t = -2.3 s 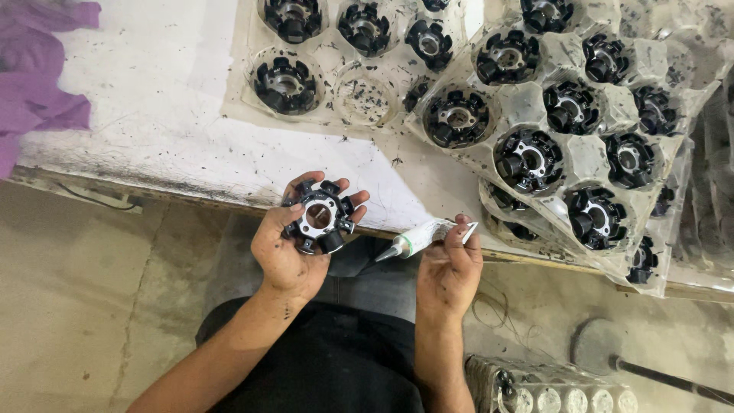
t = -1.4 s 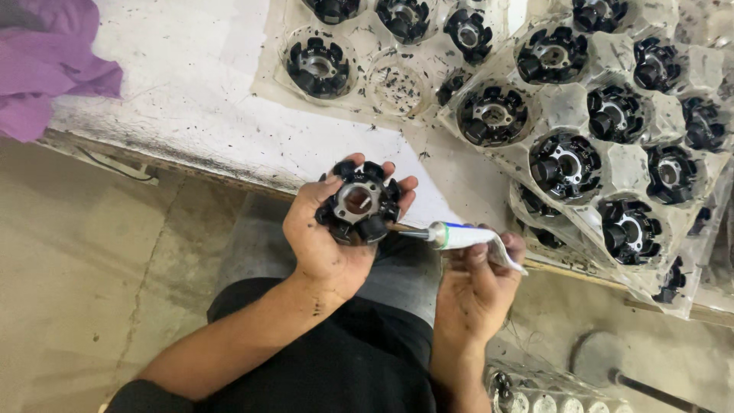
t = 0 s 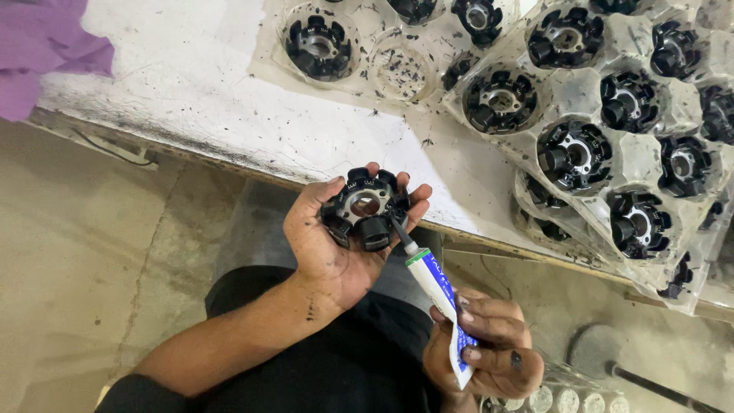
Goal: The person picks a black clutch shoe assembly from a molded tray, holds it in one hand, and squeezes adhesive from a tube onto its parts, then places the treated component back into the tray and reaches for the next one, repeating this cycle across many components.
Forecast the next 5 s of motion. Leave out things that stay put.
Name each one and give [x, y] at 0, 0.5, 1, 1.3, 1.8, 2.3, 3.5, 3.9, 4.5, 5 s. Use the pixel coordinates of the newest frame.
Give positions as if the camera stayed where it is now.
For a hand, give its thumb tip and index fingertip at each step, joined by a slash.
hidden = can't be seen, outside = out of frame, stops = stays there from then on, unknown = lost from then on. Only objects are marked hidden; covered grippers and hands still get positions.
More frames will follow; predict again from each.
white and blue adhesive tube: [439, 296] [435, 291] [496, 292] [479, 320] [471, 329] [470, 330] [544, 333] [533, 283] [514, 266] [509, 257]
black clutch shoe assembly: [365, 208] [366, 204] [360, 188] [372, 217] [380, 235] [379, 236] [363, 153] [360, 51] stops
clear molded plastic tray: [388, 37] [388, 37] [388, 37] [388, 37] [388, 37] [388, 37] [388, 37] [388, 37] [405, 23] [384, 14]
left hand: [336, 179]/[374, 170] [339, 177]/[376, 168] [327, 167]/[367, 129] [368, 232]/[393, 181] [382, 258]/[408, 192] [380, 255]/[408, 201] [335, 130]/[368, 109] [416, 22]/[410, 18] [382, 96]/[383, 96] [390, 116]/[396, 86]
right hand: [442, 311]/[485, 343] [440, 302]/[494, 331] [518, 311]/[536, 322] [500, 365]/[527, 371] [488, 364]/[532, 389] [495, 366]/[523, 397] [571, 385]/[596, 375] [569, 305]/[561, 305] [540, 278]/[545, 288] [533, 269]/[538, 260]

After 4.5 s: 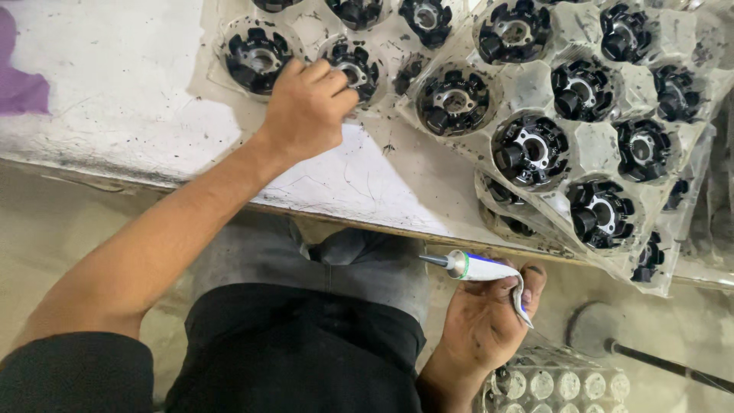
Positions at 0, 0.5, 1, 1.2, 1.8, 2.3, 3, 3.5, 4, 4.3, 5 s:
white and blue adhesive tube: [484, 270] [480, 259] [477, 265] [477, 255] [419, 294] [406, 305] [410, 291] [475, 307] [456, 339] [450, 341] [460, 343]
black clutch shoe assembly: [409, 73] [409, 73] [385, 102] [327, 117] [279, 207] [293, 230] [306, 217] [302, 239] [318, 267] [322, 269] [333, 263]
clear molded plastic tray: [338, 40] [313, 33] [297, 41] stops
left hand: [340, 107]/[341, 107] [349, 127]/[352, 96] [402, 124]/[383, 87] [360, 142]/[329, 111] [264, 175]/[311, 162] [284, 191]/[326, 184] [287, 185]/[328, 179] [312, 237]/[326, 187] [339, 286]/[346, 217] [341, 289]/[349, 218] [341, 284]/[349, 217]
right hand: [510, 280]/[516, 289] [503, 270]/[508, 260] [493, 275]/[499, 270] [490, 265]/[502, 258] [443, 302]/[480, 340] [415, 316]/[479, 358] [417, 299]/[476, 328] [506, 336]/[518, 326] [492, 367]/[521, 370] [478, 371]/[511, 398] [479, 366]/[504, 405]

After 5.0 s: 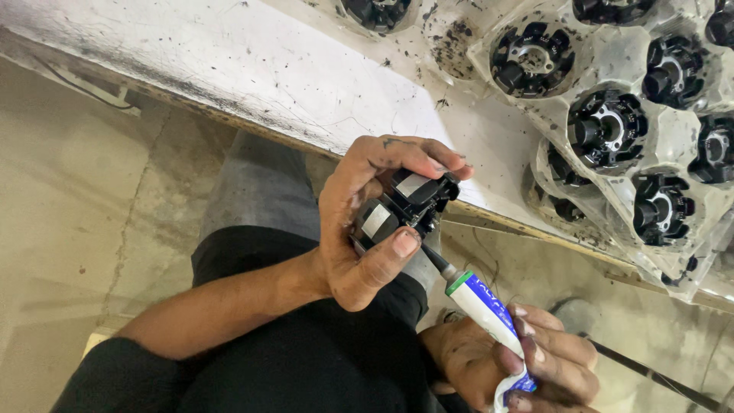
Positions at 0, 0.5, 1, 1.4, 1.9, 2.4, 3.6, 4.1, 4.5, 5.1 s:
white and blue adhesive tube: [489, 315] [512, 311] [512, 296] [542, 250] [533, 235] [477, 251] [481, 245] [521, 269] [493, 298] [497, 292]
black clutch shoe assembly: [405, 210] [396, 155] [458, 35] stops
black clutch shoe assembly: outside outside outside outside outside [403, 95] [414, 127] [443, 132] [429, 187] [432, 195]
left hand: [409, 234]/[425, 164] [375, 121]/[402, 97] [465, 14]/[472, 10] outside [469, 33]/outside [343, 67]/[410, 47] [367, 90]/[428, 81] [422, 156]/[448, 92] [435, 218]/[464, 151] [436, 228]/[467, 167]
right hand: [507, 340]/[526, 381] [551, 343]/[560, 368] [561, 321]/[558, 349] [563, 267]/[569, 284] [544, 252]/[557, 286] [502, 244]/[525, 294] [494, 253]/[559, 294] [557, 310]/[564, 320] [519, 334]/[550, 352] [532, 317]/[562, 348]

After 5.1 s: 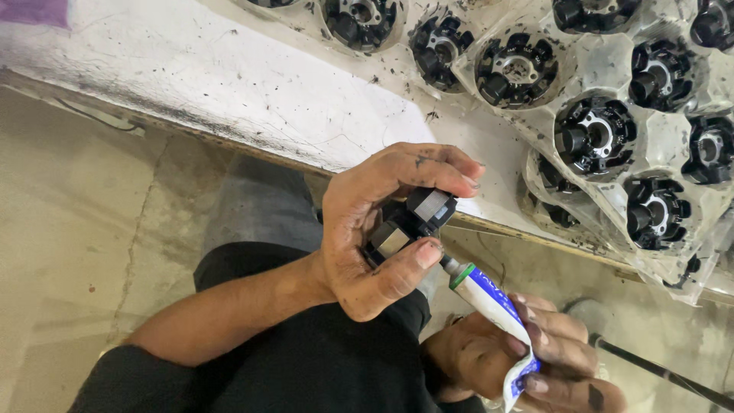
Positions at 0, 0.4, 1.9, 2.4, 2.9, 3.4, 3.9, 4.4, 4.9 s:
white and blue adhesive tube: [493, 305] [500, 311] [494, 242] [473, 229] [461, 231] [483, 244] [461, 283] [445, 282] [452, 286]
black clutch shoe assembly: [409, 224] [415, 222] outside stops
black clutch shoe assembly: hidden hidden hidden hidden outside [350, 58] [377, 170] [385, 187] [386, 185]
left hand: [421, 250]/[449, 189] [434, 243]/[458, 192] outside unknown
right hand: [528, 330]/[560, 360] [528, 337]/[539, 374] [515, 243]/[519, 249] [491, 234]/[491, 221] [477, 238]/[482, 218] [517, 262]/[529, 285] [481, 345]/[491, 340] [444, 291]/[480, 334] [465, 288]/[485, 310]

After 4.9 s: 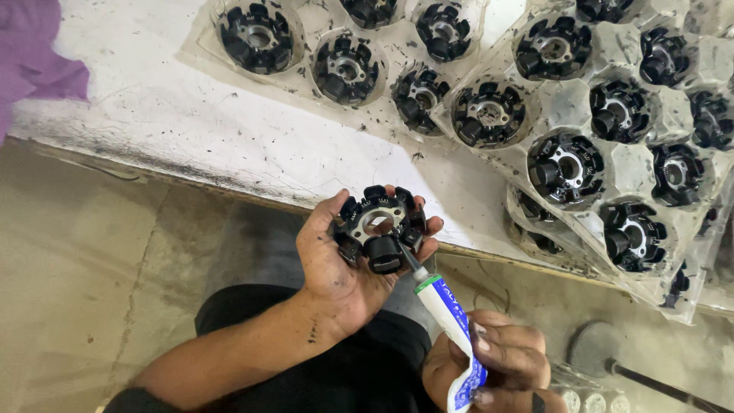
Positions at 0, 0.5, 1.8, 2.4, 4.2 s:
white and blue adhesive tube: [451, 321] [503, 311] [481, 354] [484, 348] [443, 229]
black clutch shoe assembly: [380, 227] [370, 207] [406, 256] [394, 252] outside
left hand: [340, 190]/[392, 193] [317, 177]/[369, 155] [379, 261]/[412, 224] [348, 232]/[392, 205] unknown
right hand: [464, 323]/[485, 345] [525, 323]/[548, 333] [516, 393]/[527, 398] [518, 385]/[532, 393] [448, 232]/[464, 254]

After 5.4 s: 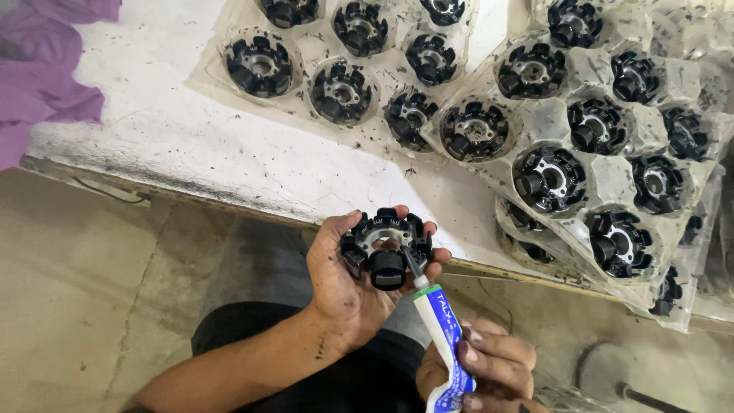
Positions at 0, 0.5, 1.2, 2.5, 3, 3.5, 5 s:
white and blue adhesive tube: [444, 333] [444, 333] [474, 323] [472, 350] [479, 358] [490, 345] [424, 280]
black clutch shoe assembly: [385, 245] [386, 245] [380, 223] [395, 250] [396, 252] [386, 244] hidden
left hand: [354, 213]/[402, 212] [353, 214]/[401, 214] [350, 205]/[394, 172] [397, 273]/[416, 226] [393, 266]/[414, 227] [360, 233]/[391, 201] outside
right hand: [442, 352]/[472, 377] [439, 335]/[478, 378] [491, 339]/[524, 374] [504, 367]/[521, 388] [509, 385]/[522, 402] [535, 368]/[541, 384] [473, 285]/[471, 293]

